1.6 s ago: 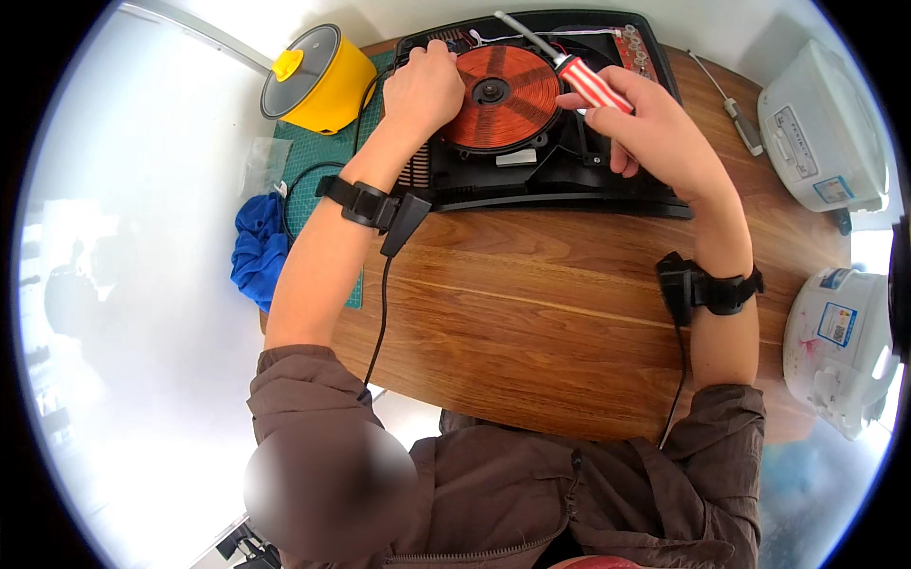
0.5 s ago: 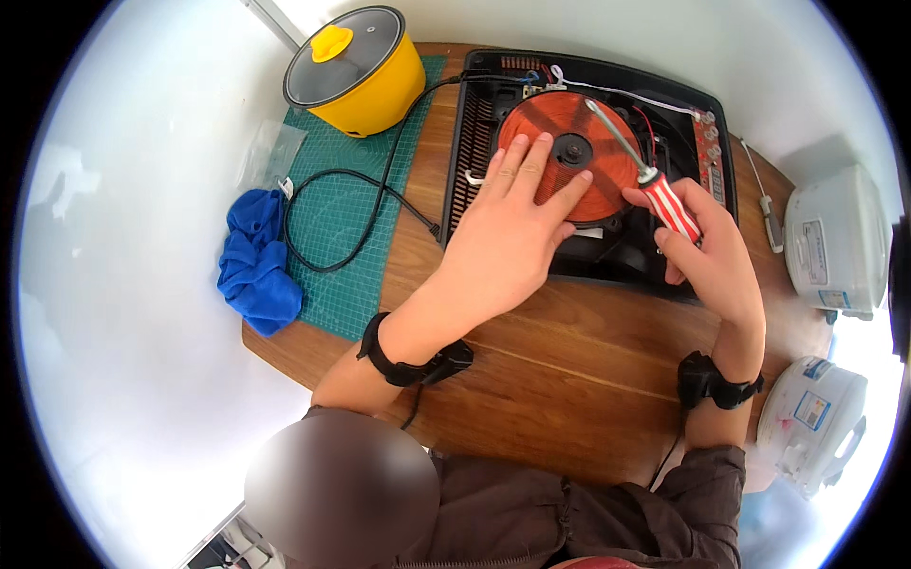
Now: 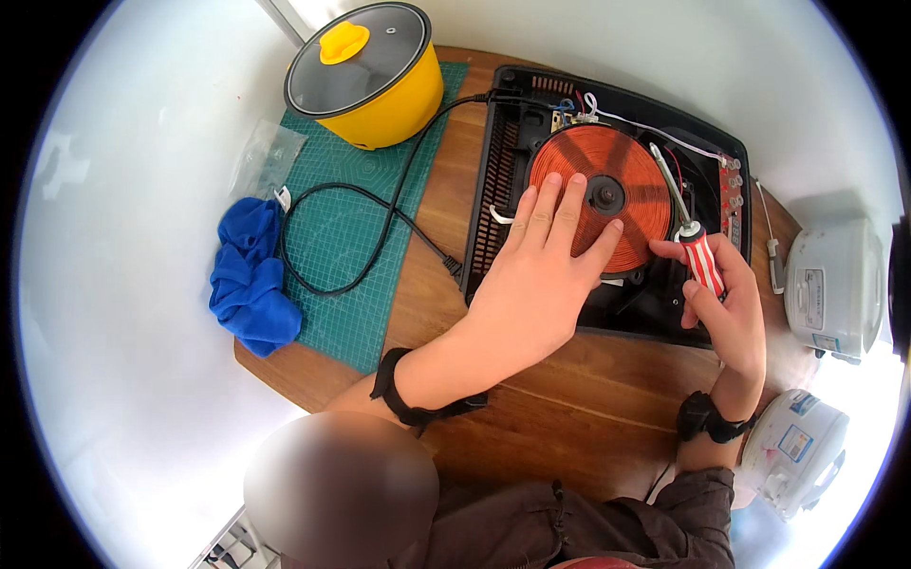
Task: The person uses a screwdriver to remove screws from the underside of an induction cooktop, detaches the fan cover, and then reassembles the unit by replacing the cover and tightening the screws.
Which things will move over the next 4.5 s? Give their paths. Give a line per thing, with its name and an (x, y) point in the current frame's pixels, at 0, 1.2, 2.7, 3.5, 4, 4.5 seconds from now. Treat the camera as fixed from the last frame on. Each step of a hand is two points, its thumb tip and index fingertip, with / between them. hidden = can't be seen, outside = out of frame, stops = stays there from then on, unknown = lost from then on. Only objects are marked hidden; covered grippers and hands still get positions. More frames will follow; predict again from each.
red and white flag-pattern screwdriver: (695, 246) (759, 374) (737, 385) (753, 365) (751, 368) (744, 380)
left hand: (588, 278)/(613, 226) (572, 249)/(605, 210) stops
right hand: (692, 287)/(683, 257) (746, 378)/(749, 378) (725, 388)/(731, 384) (740, 369)/(743, 369) (738, 370)/(742, 370) (728, 384)/(730, 380)

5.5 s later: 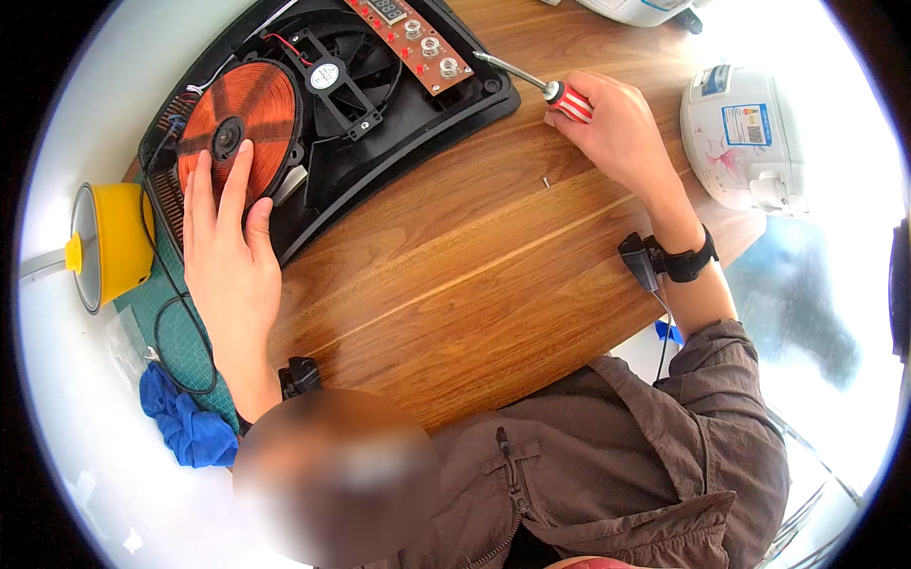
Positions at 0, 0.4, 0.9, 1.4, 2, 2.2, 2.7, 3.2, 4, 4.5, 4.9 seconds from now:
red and white flag-pattern screwdriver: (564, 98) (559, 98) (615, 71) outside (187, 91) (180, 97) (194, 64) (224, 61) (243, 66) (235, 102) (173, 127)
small silver screw: hidden hidden hidden (229, 79) (182, 164) (181, 168) (148, 164) (122, 162) (157, 151) (171, 180) (151, 203)
right hand: (553, 115)/(568, 101) (554, 115)/(566, 103) (592, 94)/(585, 89) (226, 74)/(223, 62) (183, 155)/(176, 140) (177, 158)/(175, 143) (177, 101)/(179, 105) (254, 79)/(209, 48) (265, 77)/(232, 52) (257, 107)/(234, 78) (188, 99)/(178, 80)

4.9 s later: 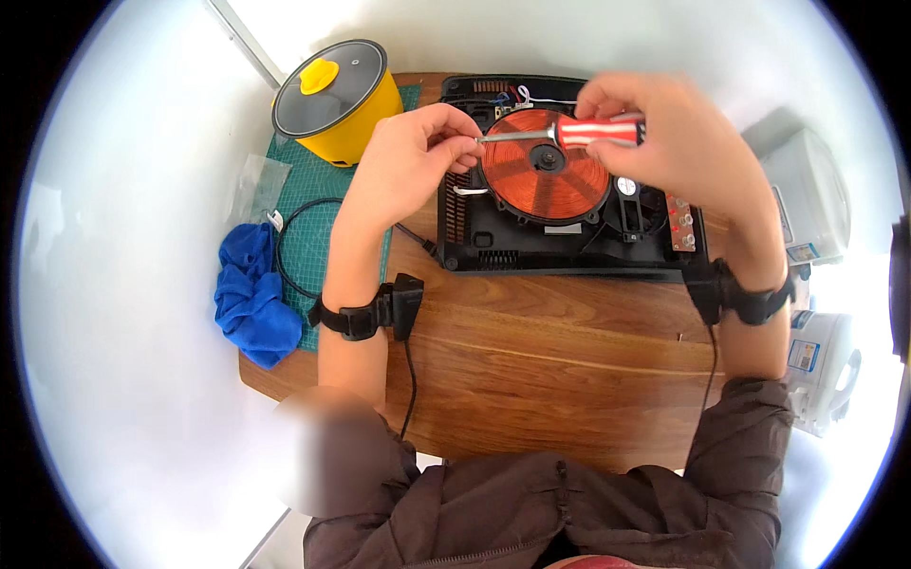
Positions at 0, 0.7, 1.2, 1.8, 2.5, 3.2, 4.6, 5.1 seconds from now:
red and white flag-pattern screwdriver: (572, 132) (494, 69) (492, 75) (480, 82) (486, 75) (477, 81) (488, 77) (477, 80)
left hand: (465, 139)/(472, 138) (485, 125)/(482, 115) (484, 128)/(481, 119) (481, 129)/(477, 121) (481, 129)/(482, 121) stops
right hand: (606, 138)/(600, 114) (486, 42)/(501, 2) (478, 51)/(496, 14) (467, 58)/(473, 20) (480, 35)/(472, 12) (473, 45)/(470, 20) (461, 33)/(476, 0) (455, 35)/(467, 1)

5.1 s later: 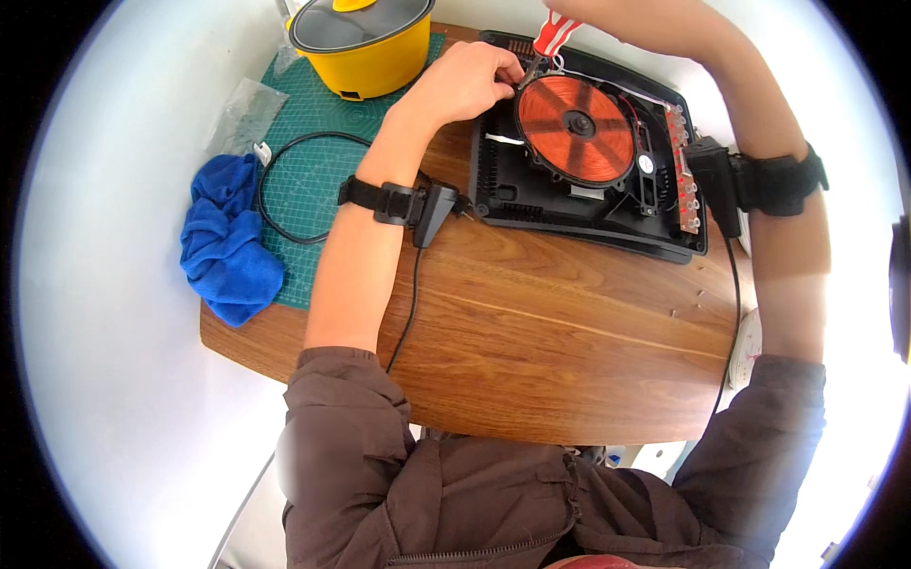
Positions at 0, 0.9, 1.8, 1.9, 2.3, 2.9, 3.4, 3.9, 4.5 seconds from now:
red and white flag-pattern screwdriver: (554, 33) (570, 40) (563, 36) (571, 37) (760, 111) (774, 255) (738, 250) (745, 246) (752, 252)
left hand: (513, 89)/(519, 78) (515, 88)/(521, 74) (514, 87)/(519, 74) (513, 86)/(519, 73) (522, 86)/(522, 70) (576, 164)/(584, 141) (563, 180)/(577, 158) (523, 176)/(569, 165) (524, 222)/(557, 190)
right hand: outside outside outside outside (813, 139)/(789, 117) (771, 279)/(756, 252) (744, 274)/(724, 255) (741, 273)/(723, 249) (745, 276)/(733, 246)

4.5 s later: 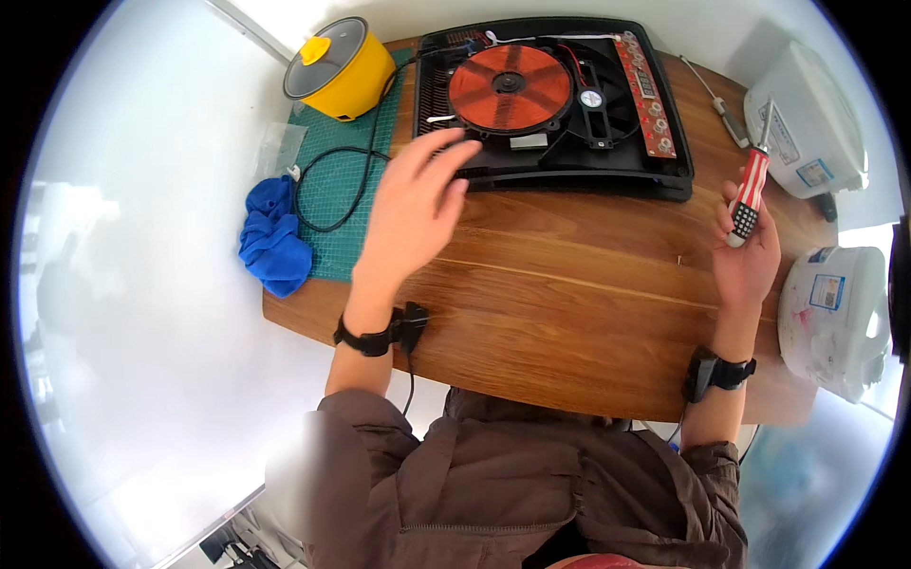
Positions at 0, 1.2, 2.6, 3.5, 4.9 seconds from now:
red and white flag-pattern screwdriver: (756, 166) (586, 254) stops
black cooktop base with copper coil and fan: (547, 102) (547, 102) (547, 102) (549, 95) (447, 15)
black cooktop top cover with blue ring: hidden hidden hidden (602, 177) (555, 107)
left hand: (457, 181)/(471, 146) (512, 144)/(540, 116) (525, 172)/(563, 123) (529, 159)/(570, 111) (442, 78)/(407, 36)
right hand: (761, 201)/(739, 168) (597, 272)/(603, 246) (605, 242)/(620, 227) (688, 138)/(669, 139) (673, 112)/(659, 119)

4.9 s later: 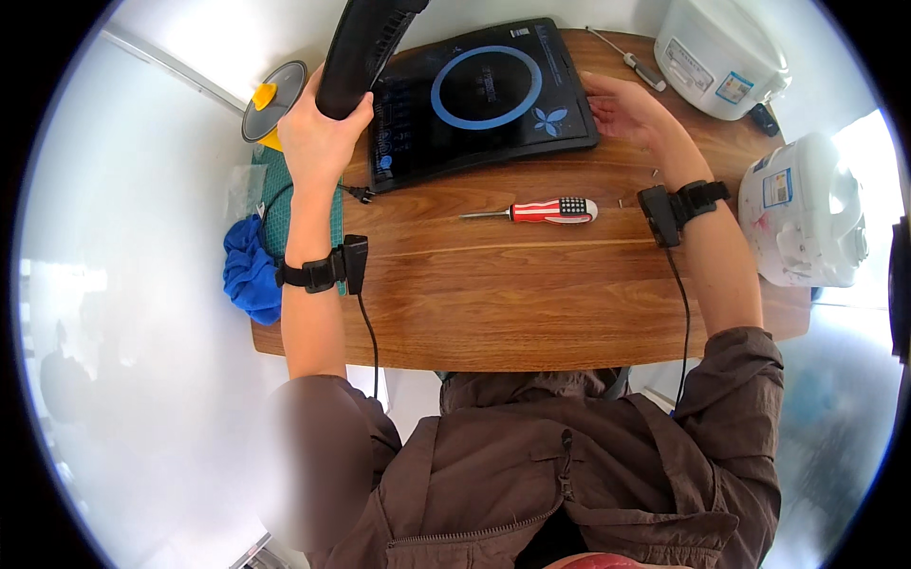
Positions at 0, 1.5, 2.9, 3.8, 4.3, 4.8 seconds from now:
black cooktop base with copper coil and fan: (366, 43) (470, 84) (477, 152) hidden hidden hidden
black cooktop top cover with blue ring: (477, 100) (767, 110) (462, 72) (464, 93) (469, 97) (471, 102)
left hand: (369, 95)/(335, 66) (464, 132)/(480, 93) (358, 114)/(369, 101) (377, 134)/(372, 110) stops

